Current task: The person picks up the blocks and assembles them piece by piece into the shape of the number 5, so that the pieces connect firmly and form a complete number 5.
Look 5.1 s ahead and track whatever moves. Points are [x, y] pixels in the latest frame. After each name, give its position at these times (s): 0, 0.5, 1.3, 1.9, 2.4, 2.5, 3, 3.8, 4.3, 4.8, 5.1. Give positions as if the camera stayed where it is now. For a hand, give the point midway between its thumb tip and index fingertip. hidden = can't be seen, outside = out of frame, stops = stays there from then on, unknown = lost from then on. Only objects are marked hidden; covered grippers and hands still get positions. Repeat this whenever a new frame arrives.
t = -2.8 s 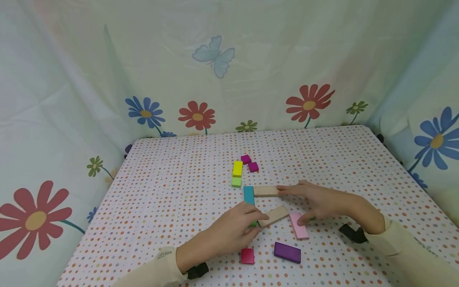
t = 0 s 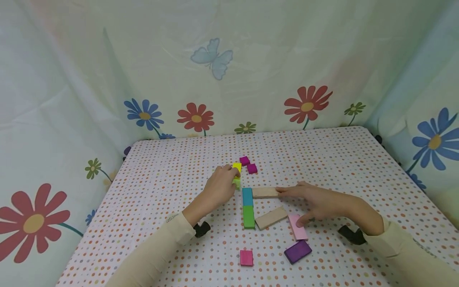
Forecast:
light green square block: [237, 183] [235, 184] [227, 190] [223, 206] [230, 218] [235, 222] [261, 250] [262, 261] stops
left hand: [248, 181] [245, 184] [238, 192] [233, 209] [240, 222] [245, 225] [270, 251] [273, 262] [260, 260] [268, 261] [270, 263]

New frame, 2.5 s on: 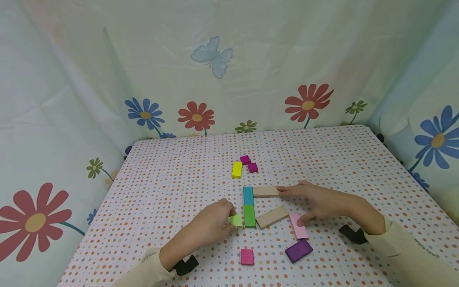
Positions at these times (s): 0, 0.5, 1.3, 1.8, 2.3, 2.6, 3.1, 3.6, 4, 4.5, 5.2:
light green square block: [236, 221] [261, 249] [263, 260] [263, 260] [263, 260] [262, 262] [253, 266] stops
left hand: [246, 224] [270, 250] [274, 261] [261, 259] [269, 260] [271, 262] [265, 266] [266, 216] [271, 215] stops

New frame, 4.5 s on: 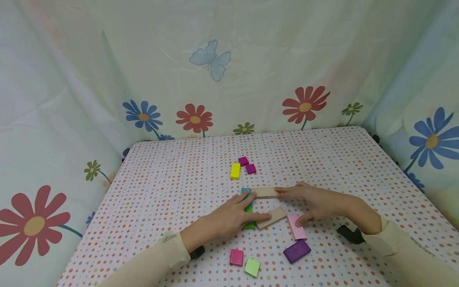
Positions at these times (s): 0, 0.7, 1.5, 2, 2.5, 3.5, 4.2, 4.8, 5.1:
magenta square block: [250, 169] [250, 169] [250, 169] [250, 169] [249, 169] [281, 177] [286, 191] stops
right hand: [295, 209] [293, 208] [285, 179] [269, 169] [261, 171] [290, 179] [295, 192] stops

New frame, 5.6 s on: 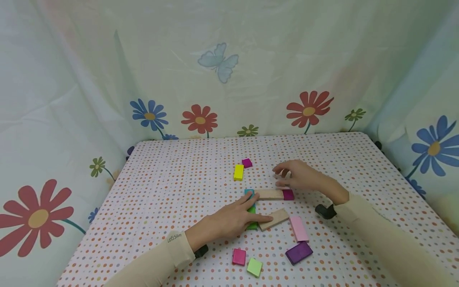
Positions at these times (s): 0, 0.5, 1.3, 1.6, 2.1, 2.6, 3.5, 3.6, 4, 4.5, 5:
magenta square block: [247, 163] [247, 163] [248, 163] [256, 165] [274, 174] [290, 191] [296, 208] [296, 208] [296, 208] [295, 209] [292, 210]
right hand: [285, 178] [267, 166] [258, 163] [266, 166] [285, 178] [301, 195] [307, 210] [309, 208] [308, 207] [308, 209] [305, 209]

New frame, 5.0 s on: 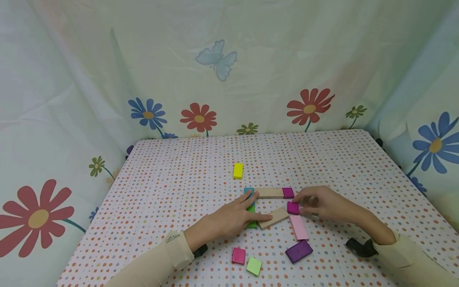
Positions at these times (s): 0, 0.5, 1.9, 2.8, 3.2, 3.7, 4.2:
yellow rectangular block: [238, 171] [238, 171] [238, 171] [239, 169] [238, 169] [240, 170] [269, 215]

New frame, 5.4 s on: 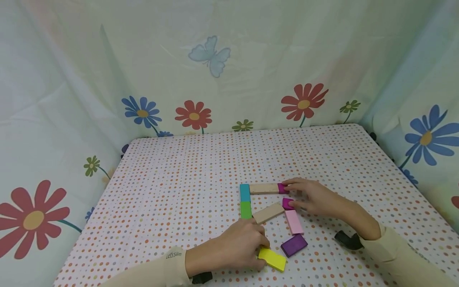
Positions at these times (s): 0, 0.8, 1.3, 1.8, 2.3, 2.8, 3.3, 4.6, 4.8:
yellow rectangular block: [273, 259] [273, 254] [273, 255] [273, 256] [274, 258] [274, 258] [283, 265] [275, 259] [275, 260]
left hand: [278, 257] [278, 251] [278, 254] [277, 258] [278, 261] [282, 256] [295, 250] [282, 258] [282, 260]

